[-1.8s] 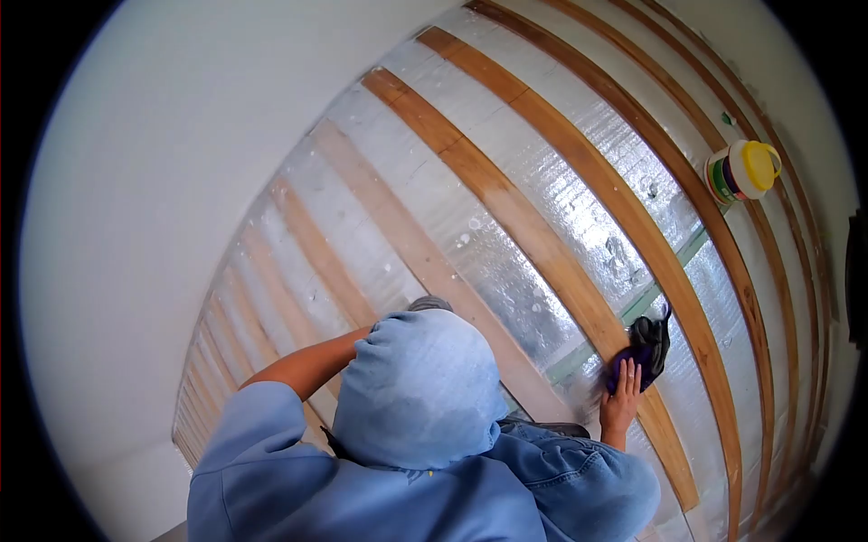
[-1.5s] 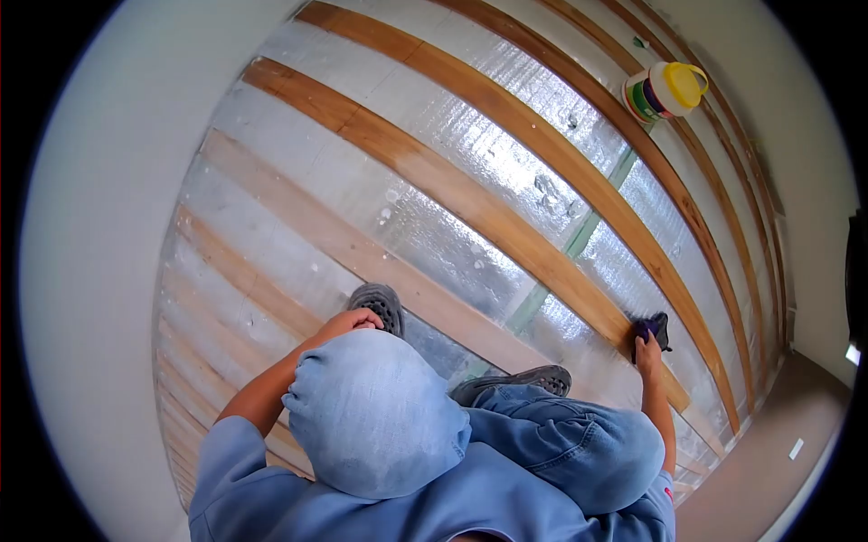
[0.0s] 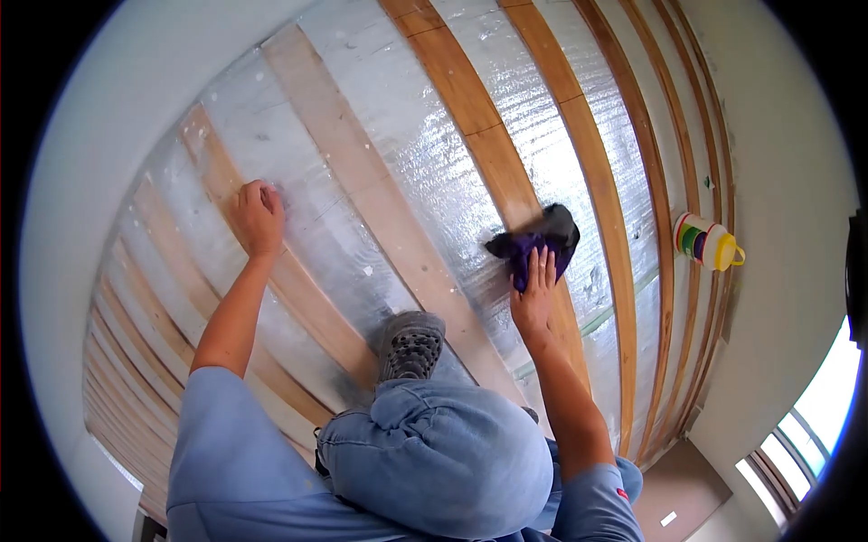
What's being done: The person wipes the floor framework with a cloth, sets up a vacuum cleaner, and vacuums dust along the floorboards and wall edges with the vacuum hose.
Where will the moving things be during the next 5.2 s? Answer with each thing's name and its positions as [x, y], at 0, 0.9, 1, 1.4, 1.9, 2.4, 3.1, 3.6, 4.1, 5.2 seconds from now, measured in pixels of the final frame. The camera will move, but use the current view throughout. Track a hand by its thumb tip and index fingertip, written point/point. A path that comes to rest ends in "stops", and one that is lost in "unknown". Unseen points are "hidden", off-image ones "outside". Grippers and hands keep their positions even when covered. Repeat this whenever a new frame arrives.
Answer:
purple and grey cloth: [540, 245] [593, 360] [595, 366] [553, 306] [442, 190] [327, 24] [281, 52] [343, 152] [273, 46] [293, 84]
left hand: [271, 189]/[266, 188] [264, 184]/[257, 182] [264, 187]/[260, 187] [269, 189]/[263, 187] [267, 190]/[260, 186] [267, 189]/[258, 185] [267, 193]/[258, 188] [265, 191]/[258, 187] [261, 192]/[255, 189] [254, 195]/[247, 197]
right hand: [516, 278]/[535, 249] [566, 386]/[587, 375] [570, 389]/[585, 382] [519, 316]/[541, 297] [428, 262]/[427, 217] [318, 46]/[327, 25] [271, 100]/[253, 66] [362, 210]/[327, 171] [269, 76]/[258, 51] [296, 116]/[278, 92]

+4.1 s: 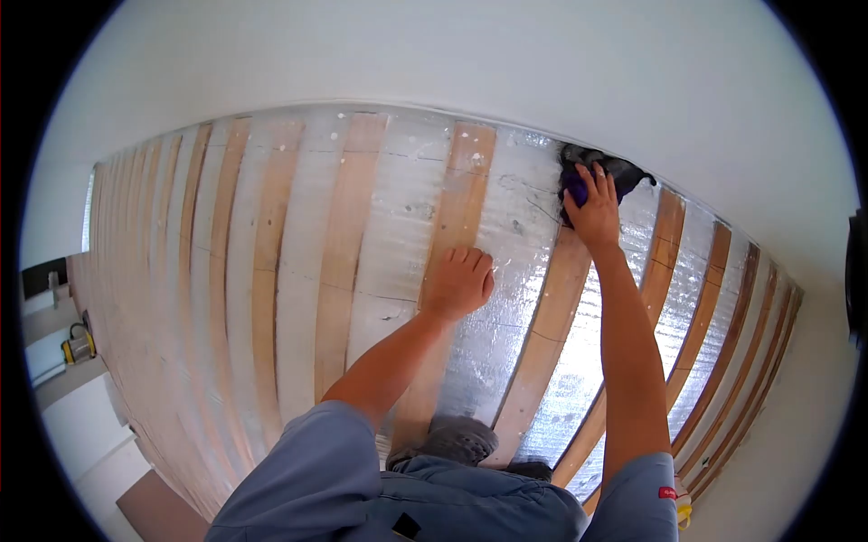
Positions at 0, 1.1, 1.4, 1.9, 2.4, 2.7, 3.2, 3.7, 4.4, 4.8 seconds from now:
purple and grey cloth: [594, 176] [582, 228] [547, 344] [568, 314] [543, 396] [573, 348] [628, 446] outside hidden hidden
left hand: [488, 273]/[486, 265] [488, 275]/[482, 271] [484, 278]/[479, 276] [490, 271]/[488, 264] [486, 270]/[485, 265] [487, 271]/[485, 265] [478, 332]/[473, 321] outside unknown
right hand: [569, 192]/[581, 164] [559, 248]/[568, 219] [520, 378]/[530, 351] [530, 341]/[546, 317] [499, 422]/[522, 400] [526, 369]/[551, 347] [598, 460]/[600, 454] outside unknown

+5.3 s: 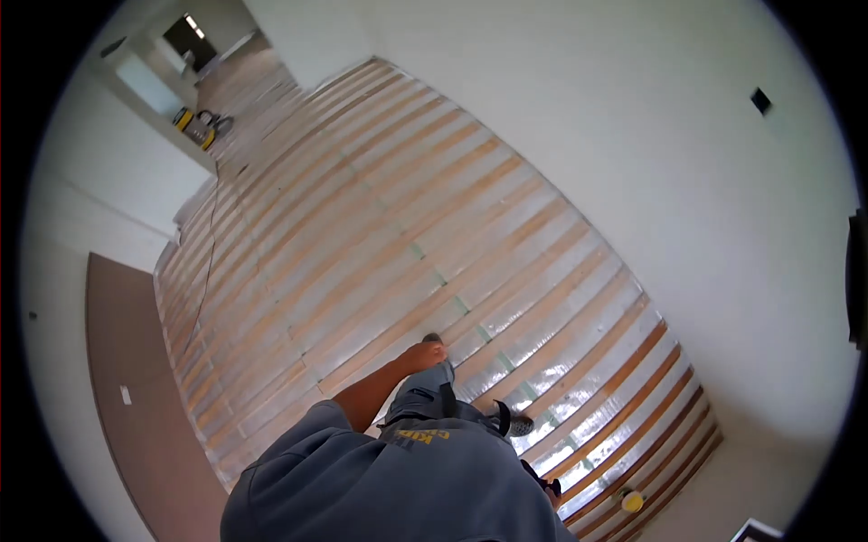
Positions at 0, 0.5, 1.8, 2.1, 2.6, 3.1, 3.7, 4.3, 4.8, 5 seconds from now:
purple and grey cloth: [545, 482] [527, 294] [316, 122] [312, 126] [255, 88] [239, 94] [233, 89] [226, 85] [226, 83] [223, 75]
left hand: [444, 359]/[443, 353] [293, 344]/[297, 347] [230, 198]/[234, 200] [206, 168]/[209, 170] [207, 157]/[211, 160] [190, 138]/[192, 139] [191, 122]/[192, 124] [186, 117]/[187, 119] [182, 107]/[182, 109] [184, 109]/[183, 111]
right hand: [546, 481]/[554, 471] [531, 297]/[541, 285] [311, 108]/[318, 107] [304, 113]/[312, 113] [255, 83]/[258, 81] [234, 88]/[239, 87] [229, 84]/[233, 83] [222, 80]/[226, 80] [221, 78]/[225, 78] [220, 71]/[222, 72]

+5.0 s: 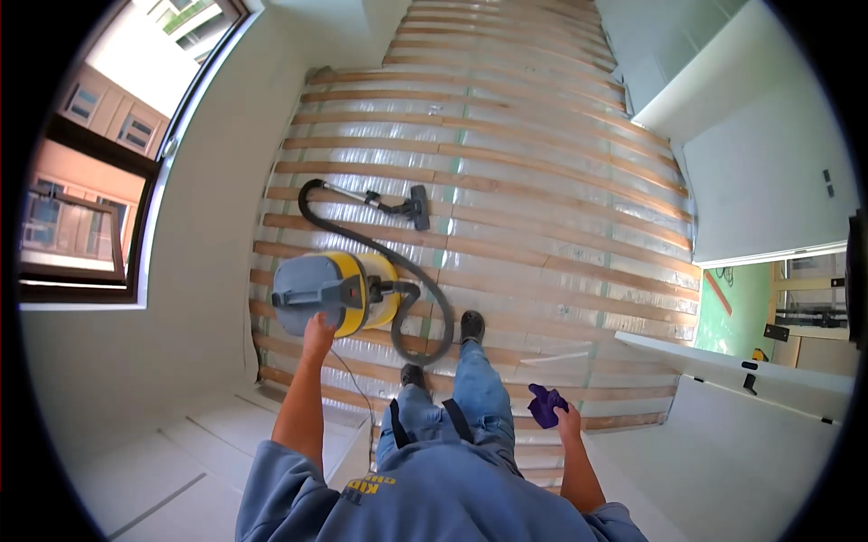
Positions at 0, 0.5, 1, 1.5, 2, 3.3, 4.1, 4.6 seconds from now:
purple and grey cloth: [547, 405] [556, 281] [520, 272] [481, 237] hidden [489, 247] stops
yellow and grey vacuum cleaner canister: [332, 294] [332, 296] [335, 303] [337, 303] [337, 295] [339, 294] [400, 337] [468, 425]
grey ribbed vacuum hose: [397, 259] [397, 259] [397, 259] [397, 259] [397, 259] [441, 238] [503, 465] outside
metal vacuum wand with floor nozzle: [378, 202] [378, 202] [378, 202] [378, 202] [375, 204] [535, 371] outside outside
left hand: [333, 324]/[325, 313] [328, 291]/[316, 275] [344, 283]/[326, 276] [346, 289]/[326, 284] [330, 283]/[322, 287] [349, 306]/[326, 279] [401, 408]/[376, 366] [471, 517]/[469, 489]
right hand: [556, 407]/[559, 402] [588, 263]/[579, 256] [513, 244]/[517, 244] [442, 219]/[447, 215] [385, 219]/[388, 207] [511, 435]/[521, 435] outside outside

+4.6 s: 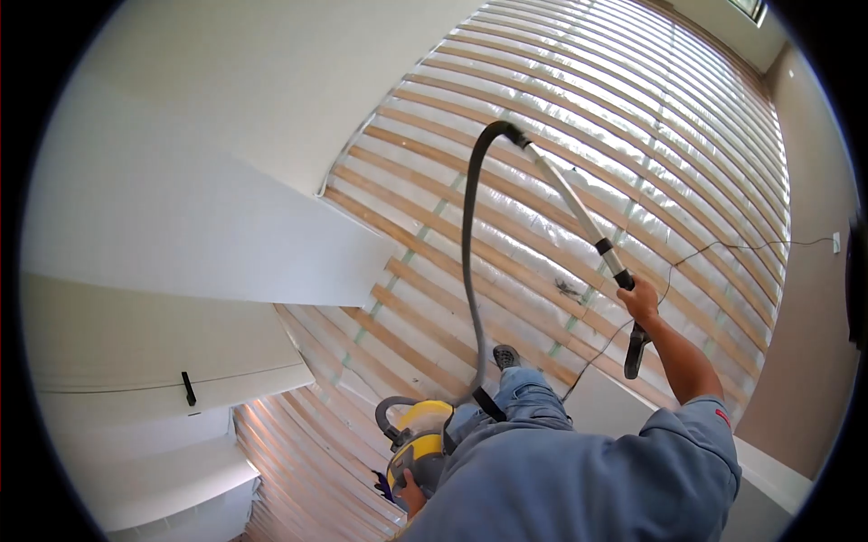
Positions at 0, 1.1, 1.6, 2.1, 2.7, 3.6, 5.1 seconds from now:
yellow and grey vacuum cleaner canister: [423, 449] [479, 190] [542, 86] [574, 40] [598, 13] outside outside
grey ribbed vacuum hose: [468, 264] [725, 150] [731, 129] [741, 69] [729, 36] [688, 5] outside
metal vacuum wand with floor nozzle: [597, 237] [815, 135] [811, 106] [779, 49] [749, 18] outside outside
left hand: [407, 469]/[396, 496] [490, 154]/[457, 165] [555, 56]/[525, 55] [587, 15]/[568, 19] outside outside outside
right hand: [619, 291]/[627, 287] [797, 119]/[800, 126] [796, 88]/[798, 94] [765, 37]/[770, 44] [737, 11]/[742, 16] outside outside

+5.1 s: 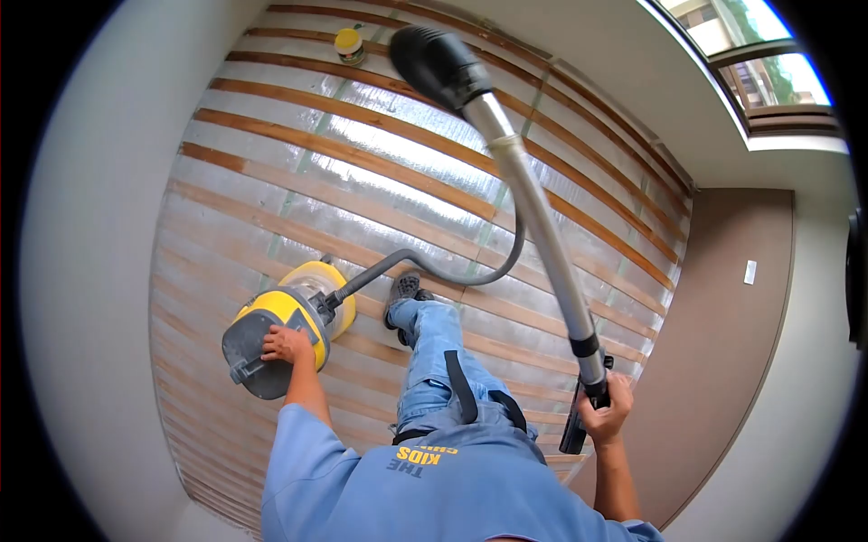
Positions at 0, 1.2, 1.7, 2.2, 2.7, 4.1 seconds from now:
grey ribbed vacuum hose: [475, 280] [595, 107] [610, 124] [644, 145] [650, 120] [620, 17]
metal vacuum wand with floor nozzle: [567, 291] [657, 180] [668, 178] [642, 187] [625, 274] hidden
left hand: [302, 333]/[272, 333] [585, 193]/[575, 178] [664, 201]/[650, 193] [661, 186]/[653, 190] [653, 124]/[651, 129] outside
right hand: [587, 392]/[599, 377] [690, 186]/[687, 173] [659, 175]/[649, 182] [643, 190]/[639, 195] [625, 308]/[624, 312] [630, 24]/[650, 26]

